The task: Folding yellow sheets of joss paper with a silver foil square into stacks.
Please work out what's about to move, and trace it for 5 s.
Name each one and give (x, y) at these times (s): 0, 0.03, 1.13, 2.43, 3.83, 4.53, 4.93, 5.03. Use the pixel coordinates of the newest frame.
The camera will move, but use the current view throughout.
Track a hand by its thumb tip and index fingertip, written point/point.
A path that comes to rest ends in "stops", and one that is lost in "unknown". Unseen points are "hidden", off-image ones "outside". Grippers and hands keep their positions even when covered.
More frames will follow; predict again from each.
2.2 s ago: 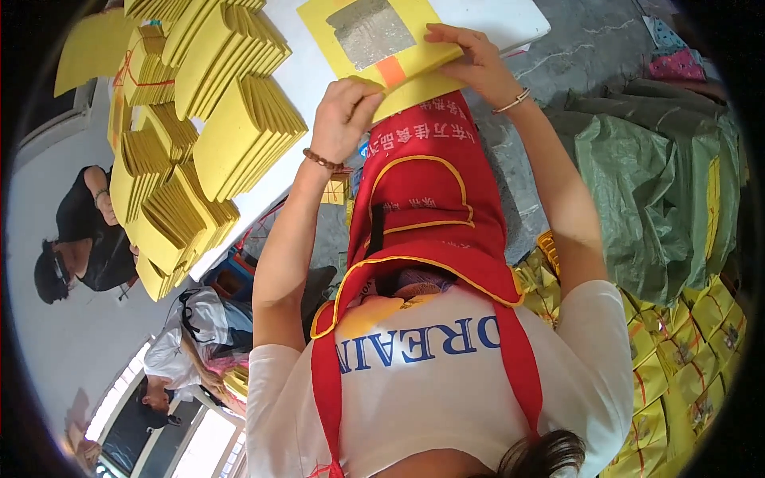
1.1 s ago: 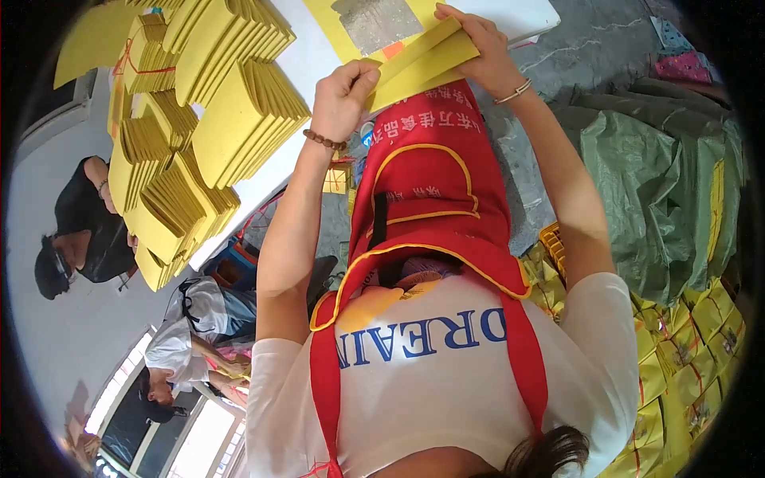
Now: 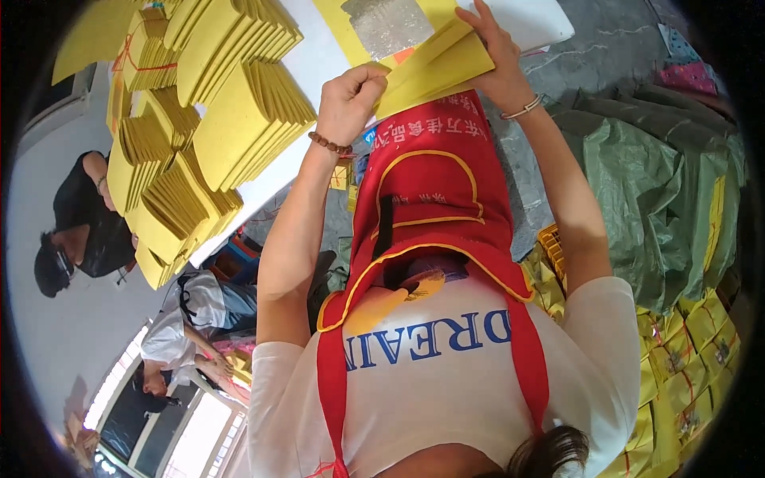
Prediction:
yellow joss paper with silver foil square: (399, 36) (399, 37) (395, 29) (391, 27) (396, 28) (419, 61) (418, 50) (409, 39)
left hand: (379, 81)/(382, 77) (379, 81)/(383, 77) (376, 81)/(375, 72) (392, 97)/(402, 83) (394, 102)/(393, 72) (364, 112)/(383, 88) (381, 96)/(380, 88) (377, 83)/(374, 80)
right hand: (446, 64)/(466, 5) (446, 65)/(466, 5) (466, 63)/(470, 20) (496, 66)/(493, 42) (467, 50)/(453, 28) (477, 83)/(466, 61) (459, 62)/(458, 48) (454, 52)/(454, 28)

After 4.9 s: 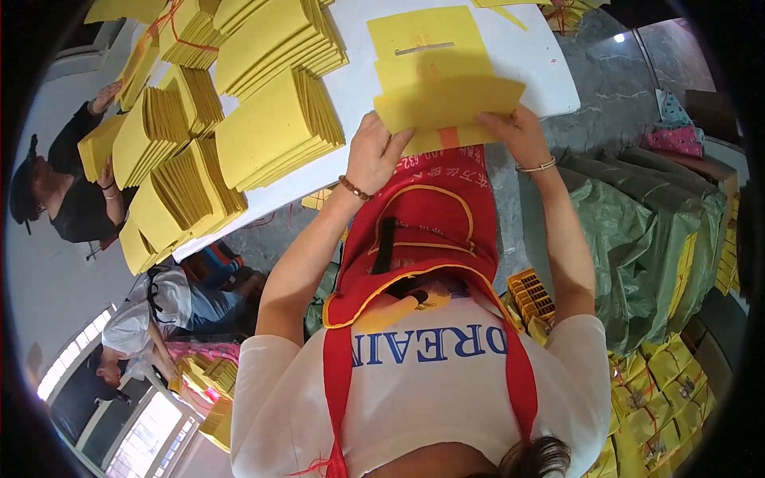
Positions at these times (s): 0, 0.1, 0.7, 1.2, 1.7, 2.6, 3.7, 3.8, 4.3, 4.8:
yellow joss paper with silver foil square: (447, 100) (442, 89) (434, 88) (434, 89) (434, 89) (439, 88) (435, 89) (433, 89) (433, 84) (449, 52)
left hand: (406, 134)/(406, 127) (404, 122)/(401, 118) (404, 110)/(386, 87) (404, 110)/(373, 76) (405, 112)/(369, 80) (454, 107)/(451, 71) (421, 130)/(426, 102) (418, 130)/(425, 101) (429, 121)/(441, 90) (415, 74)/(425, 54)
right hand: (480, 118)/(479, 104) (477, 109)/(481, 86) (472, 99)/(473, 77) (472, 98)/(474, 76) (470, 99)/(474, 79) (473, 102)/(480, 75) (433, 128)/(437, 92) (436, 127)/(439, 90) (456, 98)/(458, 65) (499, 106)/(519, 75)

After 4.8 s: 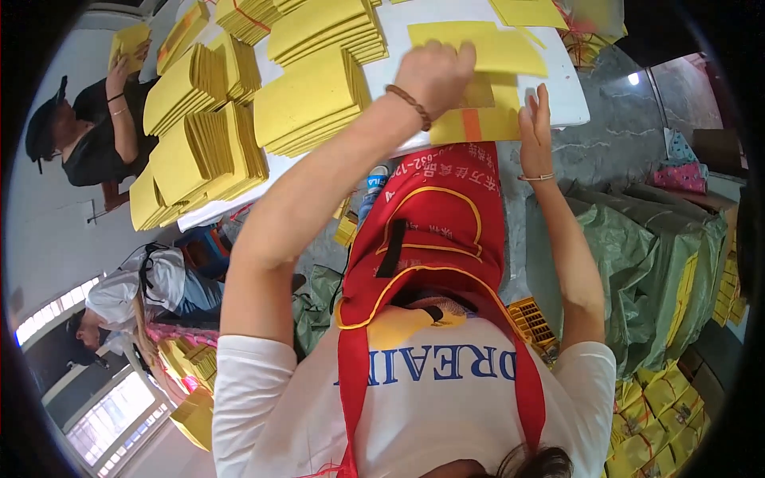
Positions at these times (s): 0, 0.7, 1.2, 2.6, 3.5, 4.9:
yellow joss paper with silver foil square: (480, 54) (307, 84) (309, 91) (302, 86) stops
yellow joss paper with silver foil square: (473, 105) (473, 105) (473, 105) (464, 79) (463, 81) (460, 86)
left hand: (449, 69)/(459, 54) (281, 113)/(290, 90) (301, 142)/(303, 103) (444, 124)/(439, 121) (434, 120)/(430, 123) (431, 117)/(430, 119)
right hand: (519, 109)/(538, 86) (506, 125)/(521, 96) (503, 128)/(506, 109) (521, 109)/(518, 99) (513, 116)/(509, 100) (505, 132)/(506, 100)

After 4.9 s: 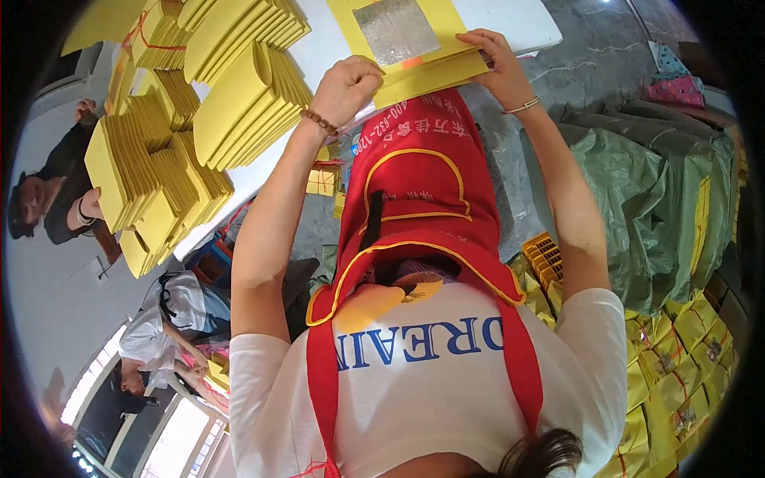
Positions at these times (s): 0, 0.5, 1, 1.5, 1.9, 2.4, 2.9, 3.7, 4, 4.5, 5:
yellow joss paper with silver foil square: (398, 36) (397, 32) (396, 29) (397, 30) (396, 29) (400, 28) (397, 29) (416, 53) (415, 49) (409, 44) (407, 47)
left hand: (376, 79)/(377, 80) (395, 80)/(387, 76) (409, 88)/(427, 64) (409, 100)/(427, 70) (409, 98)/(428, 69) (405, 80)/(420, 59) (406, 87)/(417, 61) (370, 90)/(381, 72) (371, 80)/(367, 78) (365, 63)/(353, 56) (366, 62)/(333, 41)
right hand: (469, 71)/(459, 37) (466, 58)/(460, 36) (458, 49)/(461, 29) (459, 51)/(461, 32) (459, 50)/(460, 31) (455, 60)/(487, 14) (461, 57)/(461, 28) (480, 58)/(483, 27) (467, 63)/(468, 50) (450, 41)/(453, 21) (445, 44)/(451, 27)

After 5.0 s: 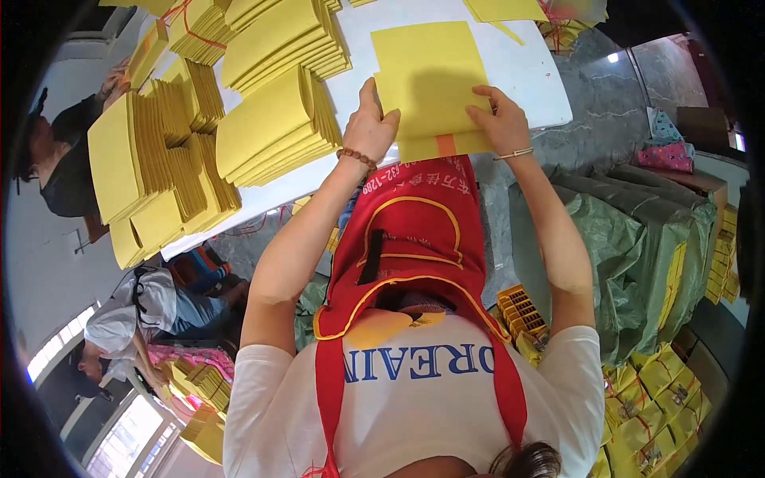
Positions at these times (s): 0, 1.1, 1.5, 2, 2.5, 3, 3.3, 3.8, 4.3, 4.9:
yellow joss paper with silver foil square: (433, 103) (436, 102) (433, 101) (371, 54) (268, 106) (272, 114) (274, 118) (269, 116) (279, 121) (289, 149)
stack of folded yellow joss paper: (276, 124) (276, 124) (276, 124) (276, 124) (276, 124) (276, 124) (286, 130) (281, 129) (287, 126) (292, 146)
left hand: (396, 112)/(369, 82) (443, 126)/(443, 90) (441, 132)/(445, 98) (333, 104)/(356, 54) (256, 140)/(262, 103) (281, 145)/(271, 108) (276, 152)/(270, 113) (277, 152)/(268, 116) (251, 145)/(243, 140) (259, 171)/(255, 147)
right hand: (468, 109)/(476, 92) (441, 124)/(446, 91) (472, 108)/(466, 82) (550, 93)/(517, 72) (460, 95)/(455, 80) (342, 155)/(326, 130) (345, 161)/(330, 129) (307, 118)/(314, 100) (315, 136)/(320, 101) (336, 161)/(355, 90)

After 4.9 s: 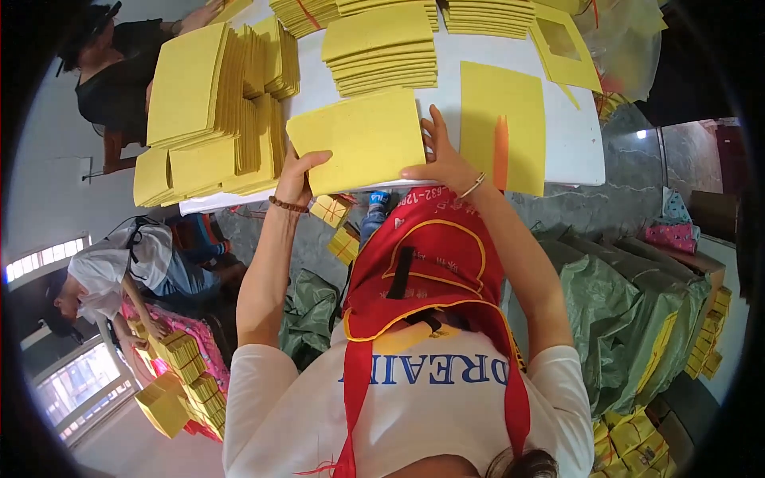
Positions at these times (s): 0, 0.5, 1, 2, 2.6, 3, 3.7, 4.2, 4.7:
stack of folded yellow joss paper: (357, 140) (375, 137) (403, 151) (496, 160) (492, 162) (484, 159) (475, 157) (448, 158) (394, 174)
left hand: (325, 151)/(323, 129) (352, 174)/(343, 136) (358, 177)/(356, 130) (463, 146)/(471, 108) (476, 146)/(470, 111) (471, 142)/(459, 109) (473, 148)/(442, 111) (382, 134)/(376, 117) (352, 178)/(334, 143)
right hand: (403, 165)/(431, 107) (414, 168)/(429, 103) (439, 174)/(446, 121) (516, 188)/(493, 165) (517, 185)/(488, 159) (508, 182)/(482, 158) (502, 184)/(473, 159) (484, 192)/(462, 172) (425, 185)/(435, 147)

